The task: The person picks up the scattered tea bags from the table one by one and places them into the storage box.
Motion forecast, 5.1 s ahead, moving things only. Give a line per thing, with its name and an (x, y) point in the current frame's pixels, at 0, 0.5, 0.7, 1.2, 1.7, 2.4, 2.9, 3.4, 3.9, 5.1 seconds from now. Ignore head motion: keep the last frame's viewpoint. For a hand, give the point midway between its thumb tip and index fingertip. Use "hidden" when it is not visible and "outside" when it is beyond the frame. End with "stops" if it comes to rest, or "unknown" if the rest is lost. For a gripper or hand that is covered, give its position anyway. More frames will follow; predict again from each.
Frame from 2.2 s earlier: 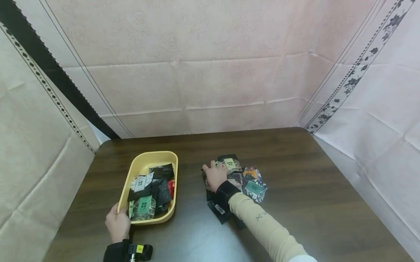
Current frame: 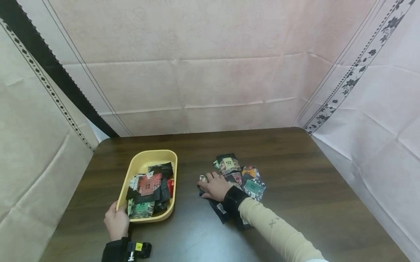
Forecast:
beige-label tea bag: (204, 181) (202, 183) (200, 175) (151, 180) (151, 196) stops
lime-label tea bag: (228, 163) (228, 163) (228, 163) (228, 163) (228, 163) (228, 163) (225, 159) (220, 157) (170, 170) (135, 196)
right hand: (198, 191) (201, 189) (198, 181) (146, 187) (132, 197) (207, 165) (219, 165) (218, 166) (168, 177) (180, 185)

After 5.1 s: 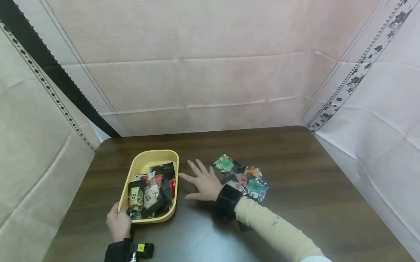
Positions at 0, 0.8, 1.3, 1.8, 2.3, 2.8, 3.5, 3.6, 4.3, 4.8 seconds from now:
beige-label tea bag: (234, 185) (227, 191) (224, 183) (201, 174) (156, 163) (148, 173) stops
black tea bag with barcode: (245, 225) (245, 225) (245, 225) (245, 225) (245, 225) (245, 225) (245, 225) (245, 225) (259, 237) (243, 218)
right hand: (180, 186) (220, 193) (221, 185) (196, 173) (151, 163) (149, 166) (213, 197) (222, 205) (240, 235) (234, 216)

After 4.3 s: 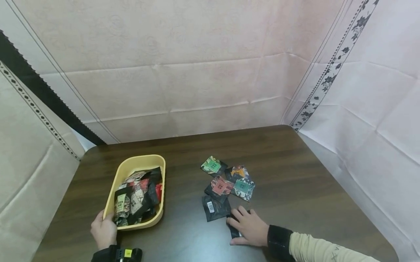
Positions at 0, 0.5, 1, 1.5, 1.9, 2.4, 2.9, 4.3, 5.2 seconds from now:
black tea bag with barcode: (236, 227) (225, 213) (180, 188) (141, 176) (149, 173) (149, 173) (149, 173) hidden hidden
green-label tea bag: (213, 167) (213, 167) (213, 167) (213, 167) (213, 167) (213, 167) (207, 165) (135, 175) (144, 171)
right hand: (227, 232) (221, 214) (176, 189) (133, 185) (127, 187) (180, 164) (199, 165) (133, 179) (163, 188)

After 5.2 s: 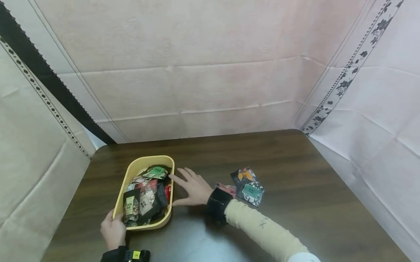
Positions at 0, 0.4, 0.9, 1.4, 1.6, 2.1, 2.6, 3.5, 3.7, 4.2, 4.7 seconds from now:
red-label tea bag: (226, 190) (226, 190) (220, 197) (214, 192) (211, 189) (158, 177) (159, 175) stops
right hand: (171, 190) (215, 188) (214, 202) (210, 194) (206, 190) (152, 184) (143, 182) (198, 187) (214, 189) (240, 195) (241, 191)

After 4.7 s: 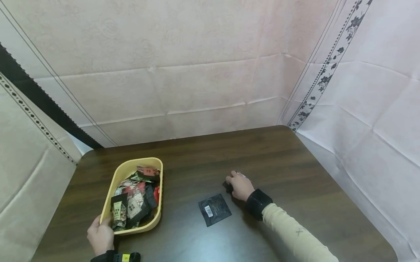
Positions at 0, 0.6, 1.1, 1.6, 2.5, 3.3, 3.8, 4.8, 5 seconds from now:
teal-label tea bag: (231, 186) (192, 178) (147, 174) (148, 176) (150, 179) (150, 179) (150, 179) hidden hidden
orange-label tea bag: (229, 175) (229, 175) (229, 175) (229, 175) (229, 175) (232, 183) (225, 181) (147, 170) (147, 171)
right hand: (229, 188) (189, 180) (148, 182) (131, 185) (206, 180) (229, 186) (224, 182) (131, 183) (123, 190)

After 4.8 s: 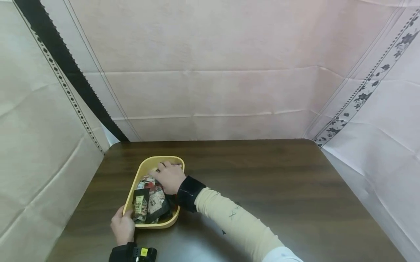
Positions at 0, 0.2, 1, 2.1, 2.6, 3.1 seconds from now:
black tea bag with barcode: (238, 219) (238, 219) (238, 219) (224, 213) (193, 184) (155, 173)
right hand: (154, 180) (147, 186) (195, 198) (217, 215) (186, 187) (150, 177)

